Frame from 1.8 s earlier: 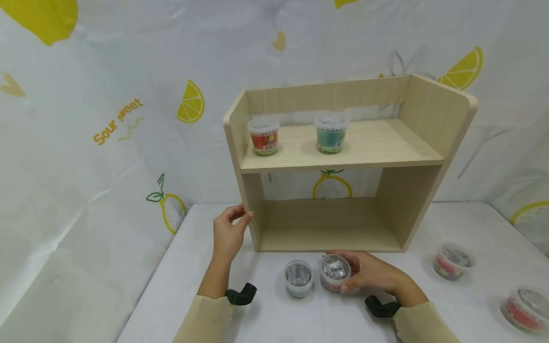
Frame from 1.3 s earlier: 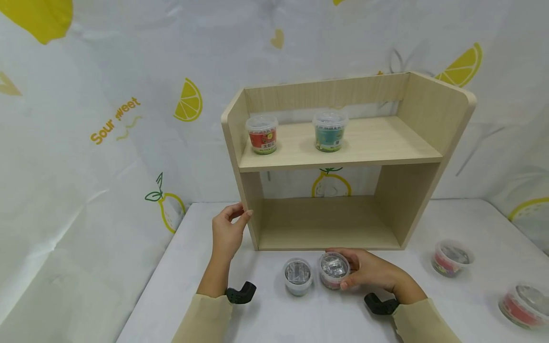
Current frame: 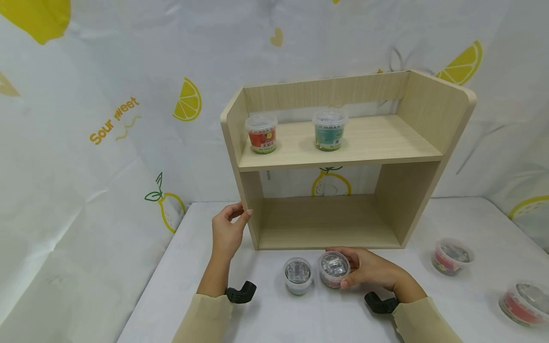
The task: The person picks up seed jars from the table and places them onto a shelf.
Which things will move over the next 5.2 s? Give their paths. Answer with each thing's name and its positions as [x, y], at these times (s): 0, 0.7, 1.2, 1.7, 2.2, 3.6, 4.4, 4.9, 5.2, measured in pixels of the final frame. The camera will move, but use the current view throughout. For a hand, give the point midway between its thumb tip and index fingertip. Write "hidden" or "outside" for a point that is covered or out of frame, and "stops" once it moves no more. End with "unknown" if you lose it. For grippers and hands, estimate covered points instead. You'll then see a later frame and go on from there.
clear seed jar with red label: [334, 270] [335, 269] [337, 266] [342, 250] [349, 226] [384, 147] [390, 128] [394, 127] [394, 127]
right hand: [340, 268] [340, 266] [342, 259] [346, 241] [356, 217] [395, 129] [400, 107] stops

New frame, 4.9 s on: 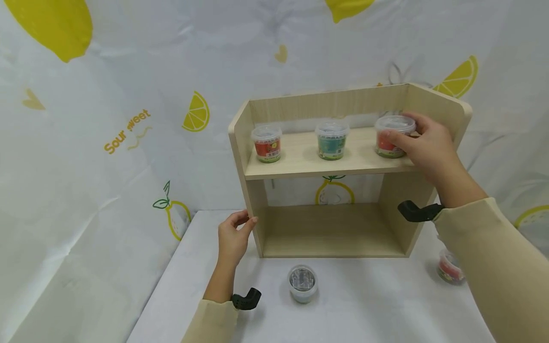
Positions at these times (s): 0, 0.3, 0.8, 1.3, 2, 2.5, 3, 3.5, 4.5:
right hand: [401, 119] [401, 119] [398, 123] [396, 124] [395, 126] [396, 125] [396, 126] [420, 123] [325, 220]

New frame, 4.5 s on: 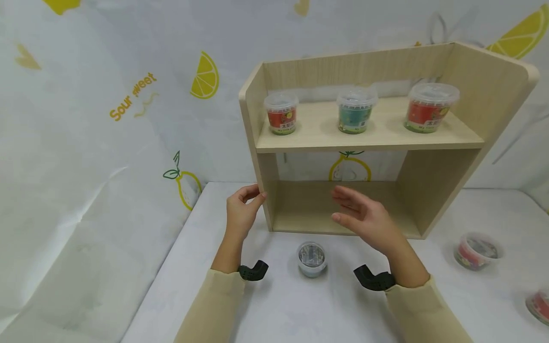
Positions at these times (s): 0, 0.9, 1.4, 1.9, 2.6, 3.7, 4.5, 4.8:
clear seed jar with teal label: [311, 259] [311, 259] [312, 259] [311, 258] [311, 259] [311, 258] [320, 245] [336, 226]
right hand: [341, 203] [319, 242] [315, 254] [315, 258] [316, 257] [316, 257] [325, 242] [342, 222]

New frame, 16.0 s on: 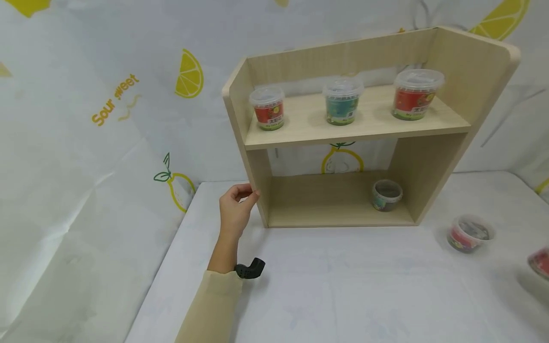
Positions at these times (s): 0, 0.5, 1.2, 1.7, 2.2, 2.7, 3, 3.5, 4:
clear seed jar with red label: hidden hidden [462, 226] [398, 214] [360, 198] [333, 192] [327, 190] [325, 197] [324, 198]

